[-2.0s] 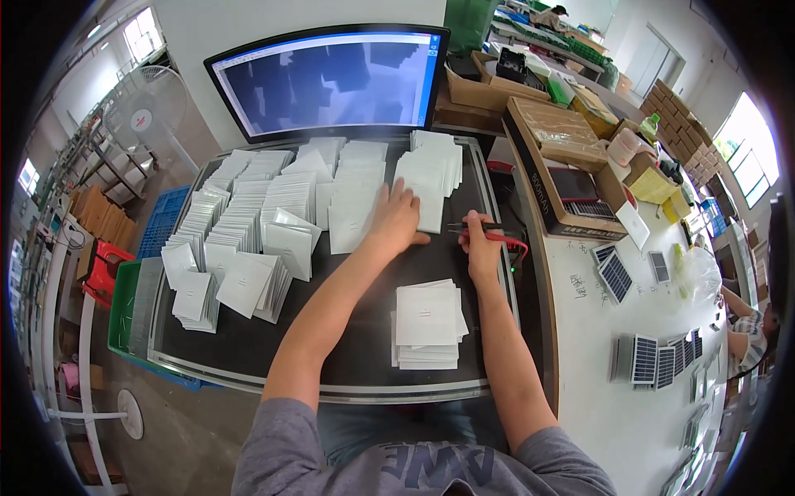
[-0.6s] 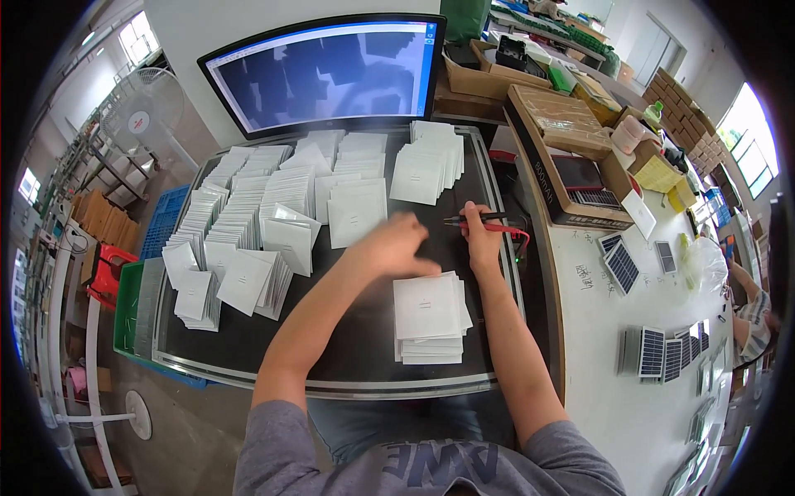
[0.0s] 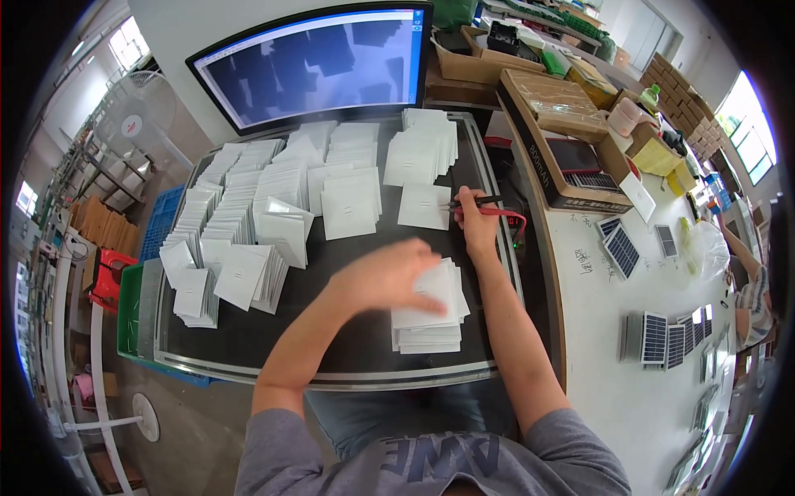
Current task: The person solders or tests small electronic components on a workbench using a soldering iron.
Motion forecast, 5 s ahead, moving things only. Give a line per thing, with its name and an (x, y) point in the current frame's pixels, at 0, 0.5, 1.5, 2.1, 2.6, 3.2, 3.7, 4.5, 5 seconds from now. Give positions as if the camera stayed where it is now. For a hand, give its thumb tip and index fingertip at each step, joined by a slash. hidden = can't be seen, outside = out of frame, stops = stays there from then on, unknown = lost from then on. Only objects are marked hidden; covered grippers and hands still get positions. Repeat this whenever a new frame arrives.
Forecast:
red and black test probes: (482, 206) (468, 213) (461, 214) (482, 210) (484, 208) (464, 211) (468, 213) (481, 210) (463, 211)
white-backed solar panel: (424, 293) (424, 260) (425, 236) (428, 318) (428, 318) (428, 318) (428, 318) hidden hidden
white-backed solar panel: (425, 206) (425, 206) (425, 206) (425, 206) (425, 206) (426, 229) (429, 232) (431, 310) (431, 310)
white-backed solar panel: hidden hidden hidden hidden hidden (407, 166) (407, 166) (421, 198) (430, 228)
left hand: (432, 309)/(429, 261) (419, 282)/(427, 249) (431, 258)/(430, 217) (435, 343)/(469, 284) (439, 244)/(432, 193) (424, 257)/(423, 220) (425, 259)/(421, 221) (427, 228)/(415, 191) (423, 247)/(423, 213)
right hand: (462, 188)/(457, 203) (439, 201)/(442, 210) (435, 208)/(434, 215) (469, 191)/(461, 205) (477, 188)/(468, 200) (438, 205)/(438, 216) (445, 202)/(443, 214) (461, 194)/(456, 206) (440, 202)/(440, 214)

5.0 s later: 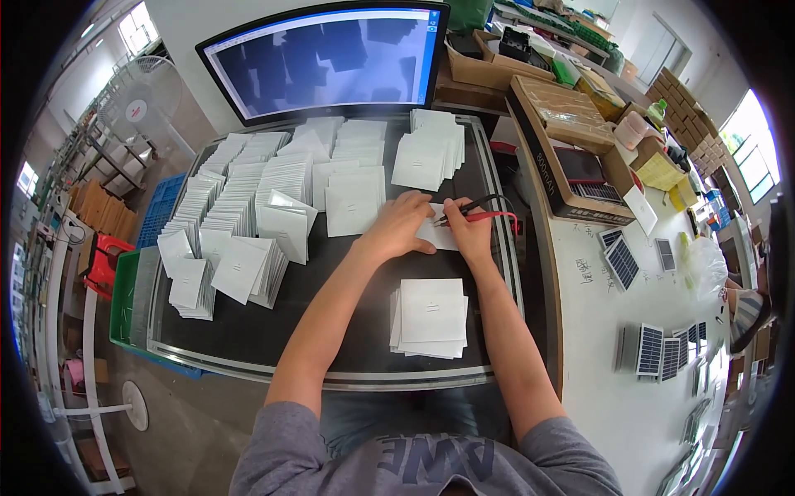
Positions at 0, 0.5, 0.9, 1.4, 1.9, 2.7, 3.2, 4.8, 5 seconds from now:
red and black test probes: (471, 212) (493, 213) (490, 211) (472, 212) (479, 213) (486, 212) (477, 213) (468, 316) (474, 334)
stack of small solar panels: (429, 321) (429, 321) (429, 321) (429, 321) (429, 321) (429, 321) (429, 321) (412, 358) (420, 366)
white-backed solar panel: (436, 227) (444, 242) (432, 304) (432, 304) (432, 304) hidden hidden hidden hidden
white-backed solar panel: (419, 164) (419, 164) (420, 164) (436, 224) (438, 225) (432, 303) (432, 303) hidden hidden
white-backed solar panel: hidden hidden hidden (421, 163) (421, 163) (435, 207) (436, 221) hidden hidden
left hand: (428, 246)/(430, 212) (433, 271)/(437, 228) (430, 206)/(417, 165) (426, 248)/(424, 217) (428, 251)/(431, 215) (432, 235)/(426, 201) (436, 253)/(413, 225) (418, 391)/(427, 363) (410, 386)/(421, 365)
right hand: (448, 202)/(447, 214) (478, 191)/(471, 203) (473, 192)/(466, 203) (448, 202)/(447, 213) (457, 198)/(454, 210) (469, 193)/(463, 205) (457, 200)/(453, 212) (438, 306)/(431, 311) (452, 319)/(448, 319)

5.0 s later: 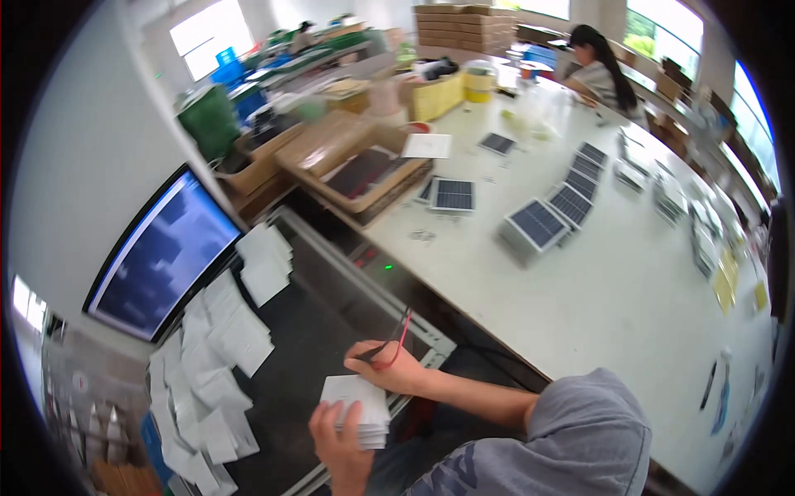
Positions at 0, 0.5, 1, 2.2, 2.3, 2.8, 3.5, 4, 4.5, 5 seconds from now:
red and black test probes: (379, 357) (379, 345) (402, 306) (371, 282) (340, 273) (339, 280) (326, 297) stops
stack of small solar panels: (355, 410) (348, 375) (501, 347) (615, 250) stops
white-backed solar panel: (265, 279) (265, 279) (265, 279) (265, 279) (265, 279) (268, 279) (310, 332) stops
left hand: (374, 428)/(357, 409) (348, 399)/(341, 363) (520, 344)/(511, 314) (398, 322)/(406, 322) (333, 316)/(334, 313) (298, 261)/(270, 250) (327, 351)/(298, 333) stops
right hand: (349, 362)/(352, 364) (349, 334)/(343, 340) (380, 291)/(370, 294) (351, 268)/(343, 278) (325, 266)/(321, 276) (319, 271)/(317, 284) (306, 298)/(313, 308) (307, 307)/(314, 314) stops

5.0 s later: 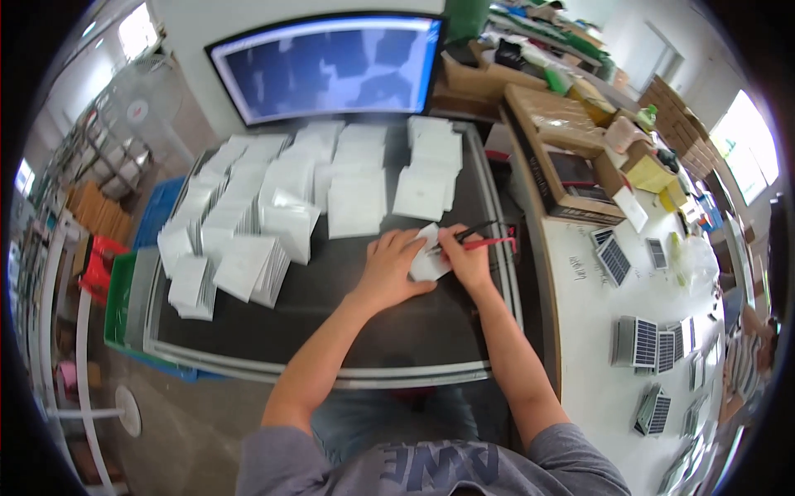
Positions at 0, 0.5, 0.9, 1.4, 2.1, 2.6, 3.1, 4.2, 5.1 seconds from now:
red and black test probes: (466, 239) (473, 227) (486, 223) (466, 230) (452, 235) (450, 236) (487, 230) (471, 229) (487, 226)
white-backed solar panel: (426, 254) (417, 315) (417, 315) (417, 315) (417, 315) (417, 315) hidden hidden hidden
white-backed solar panel: (420, 193) (420, 193) (425, 217) (413, 251) (421, 247) (417, 246) (421, 316) (418, 319) hidden
white-backed solar panel: hidden hidden hidden (423, 194) (423, 194) (423, 194) (423, 194) (428, 245) (421, 317)
white-backed solar panel: hidden hidden hidden hidden hidden hidden hidden (428, 188) (431, 237)
left hand: (424, 288)/(420, 243) (400, 292)/(411, 258) (420, 248)/(421, 217) (412, 273)/(413, 240) (420, 272)/(419, 229) (418, 273)/(419, 225) (422, 327)/(432, 284) (426, 272)/(422, 233) (410, 254)/(420, 236)
right hand: (441, 232)/(440, 243) (456, 210)/(448, 219) (470, 203)/(457, 215) (449, 218)/(446, 227) (430, 229)/(431, 235) (428, 232)/(432, 235) (479, 210)/(475, 220) (451, 216)/(448, 228) (475, 207)/(467, 219)

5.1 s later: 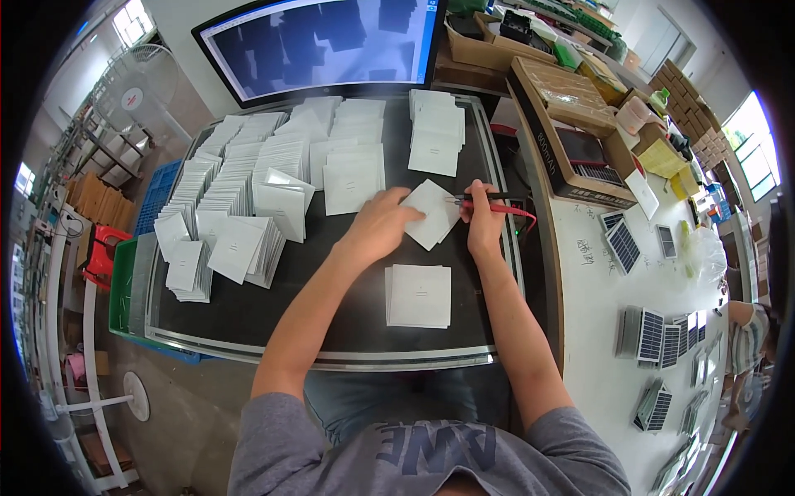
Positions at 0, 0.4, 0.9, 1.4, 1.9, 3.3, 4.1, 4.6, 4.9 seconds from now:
red and black test probes: (489, 202) (490, 207) (450, 218) (465, 214) (487, 206) (501, 204) (472, 200) (486, 202) (497, 202)
white-backed solar panel: (430, 213) (422, 193) (416, 236) (415, 234) (414, 295) hidden hidden hidden hidden
white-backed solar panel: hidden hidden (419, 191) (419, 191) (424, 191) (431, 272) (423, 279) (423, 279) hidden
white-backed solar panel: hidden hidden (431, 146) (431, 146) (431, 146) (431, 146) (436, 211) (436, 214) (423, 280)
left hand: (408, 230)/(418, 212) (421, 229)/(414, 185) (412, 264)/(414, 221) (407, 268)/(411, 223) (436, 220)/(424, 183) (422, 279)/(439, 246) (427, 236)/(425, 206) (428, 236)/(430, 205) (419, 279)/(424, 249)
right hand: (477, 182)/(468, 194) (473, 186)/(466, 198) (426, 212)/(427, 222) (439, 202)/(439, 213) (476, 186)/(469, 199) (497, 184)/(488, 191) (452, 189)/(452, 201) (466, 186)/(461, 198) (483, 181)/(475, 192)

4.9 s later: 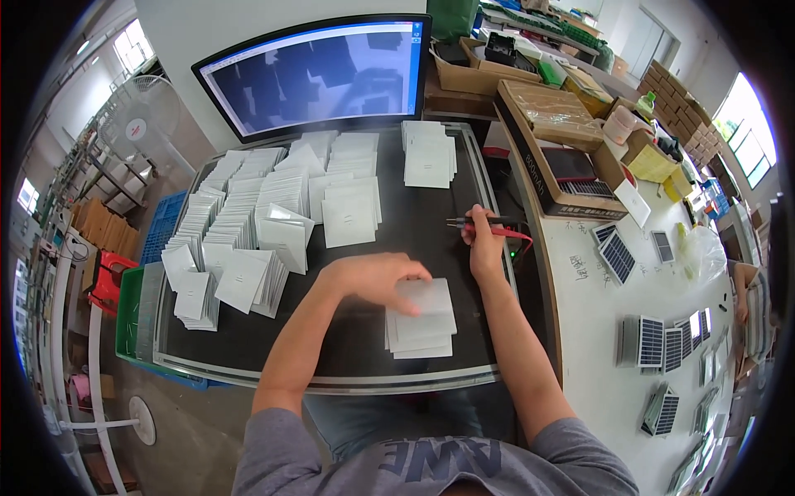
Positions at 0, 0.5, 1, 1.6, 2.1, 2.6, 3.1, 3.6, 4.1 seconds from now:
red and black test probes: (491, 226) (486, 224) (483, 225) (467, 230) (482, 229) (465, 229) (488, 226) (487, 226) (474, 225)
white-backed solar panel: (427, 166) (427, 166) (424, 192) (428, 235) (433, 241) (433, 240) (437, 246) (424, 306) (424, 306)
white-backed solar panel: hidden hidden hidden (426, 166) (426, 166) (426, 166) (426, 166) (424, 167) (439, 234)
left hand: (418, 305)/(423, 276) (432, 230)/(420, 195) (434, 227)/(423, 193) (427, 256)/(422, 230) (433, 267)/(417, 239) (426, 267)/(425, 231) (428, 274)/(426, 239) (441, 204)/(427, 166) (438, 260)/(434, 222)
right hand: (476, 207)/(469, 217) (467, 207)/(460, 219) (467, 208)/(460, 220) (451, 214)/(449, 227) (465, 211)/(461, 222) (446, 217)/(447, 229) (477, 207)/(472, 219) (477, 206)/(470, 217) (458, 212)/(456, 223)

